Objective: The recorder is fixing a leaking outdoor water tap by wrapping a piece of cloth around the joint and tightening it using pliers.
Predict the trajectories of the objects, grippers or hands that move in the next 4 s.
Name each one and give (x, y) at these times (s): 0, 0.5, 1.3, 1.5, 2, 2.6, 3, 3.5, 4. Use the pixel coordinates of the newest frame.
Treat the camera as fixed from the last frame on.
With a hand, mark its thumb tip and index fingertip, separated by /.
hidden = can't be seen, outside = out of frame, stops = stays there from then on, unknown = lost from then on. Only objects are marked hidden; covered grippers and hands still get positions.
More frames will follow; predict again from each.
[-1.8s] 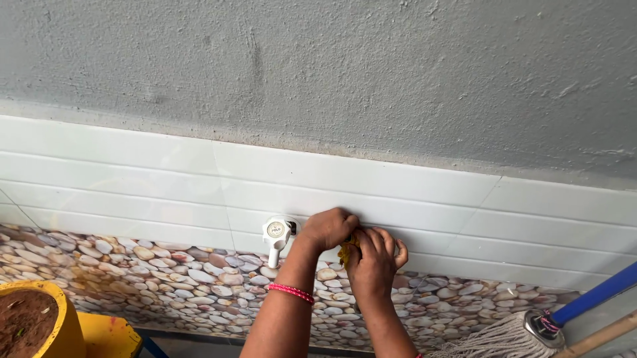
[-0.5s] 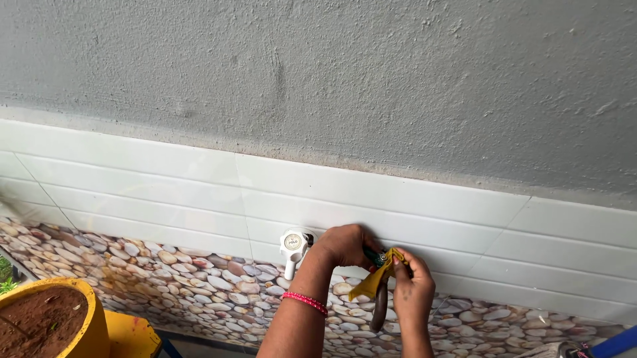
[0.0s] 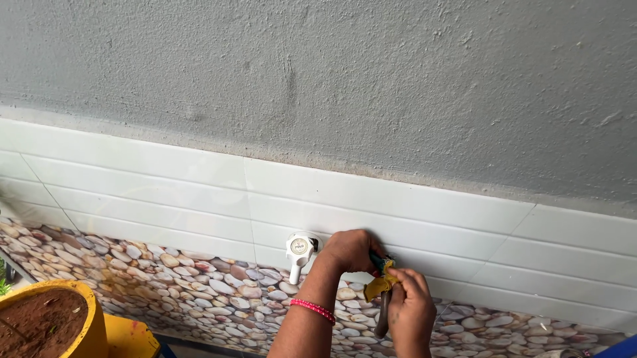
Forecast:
yellow cloth strip: (380, 283) (384, 287) (382, 289) (386, 291) (389, 294) (395, 275) (386, 277) (386, 277) (389, 292)
right hand: (399, 283)/(393, 270) (405, 289)/(399, 263) (399, 284)/(398, 266) (399, 282)/(398, 269) (397, 283)/(394, 275) (392, 276)/(413, 263) (386, 281)/(406, 270) (388, 277)/(398, 274) (399, 266)/(403, 257)

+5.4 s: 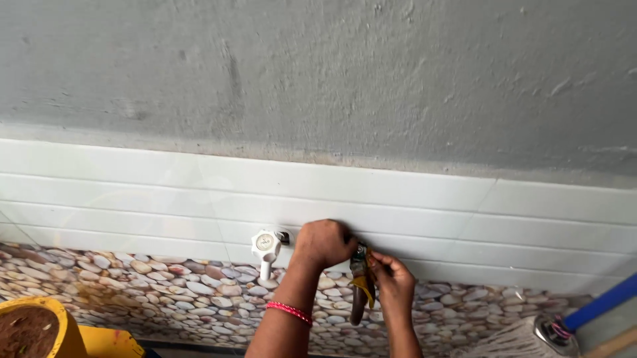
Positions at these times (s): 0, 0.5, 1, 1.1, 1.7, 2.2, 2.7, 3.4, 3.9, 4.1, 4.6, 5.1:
yellow cloth strip: (365, 283) (367, 283) (365, 281) (365, 281) (358, 266) (364, 273) (363, 274) (338, 287) (331, 285) (369, 257) (335, 276) (329, 283)
right hand: (374, 263)/(374, 257) (377, 259)/(371, 253) (371, 261)/(368, 254) (370, 265)/(368, 259) (363, 262)/(367, 257) (367, 260)/(366, 259) (367, 265)/(366, 254) (366, 268)/(362, 261) (368, 266)/(365, 259) (375, 261)/(375, 253) (365, 271)/(367, 264) (364, 263)/(354, 257)

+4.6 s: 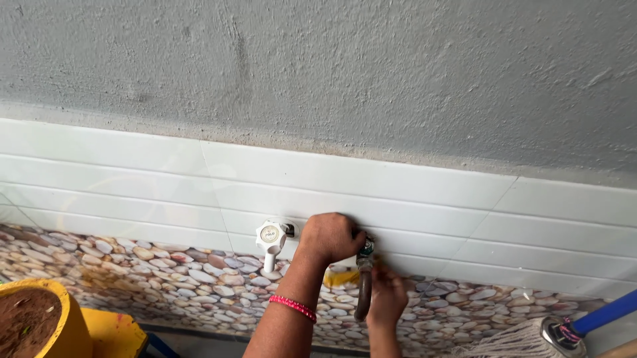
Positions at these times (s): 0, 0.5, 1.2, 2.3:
yellow cloth strip: (342, 276) (337, 284) (343, 266) (355, 218)
right hand: (374, 273)/(376, 266) (374, 266)/(363, 258) (371, 243)/(360, 240) (369, 232)/(361, 227)

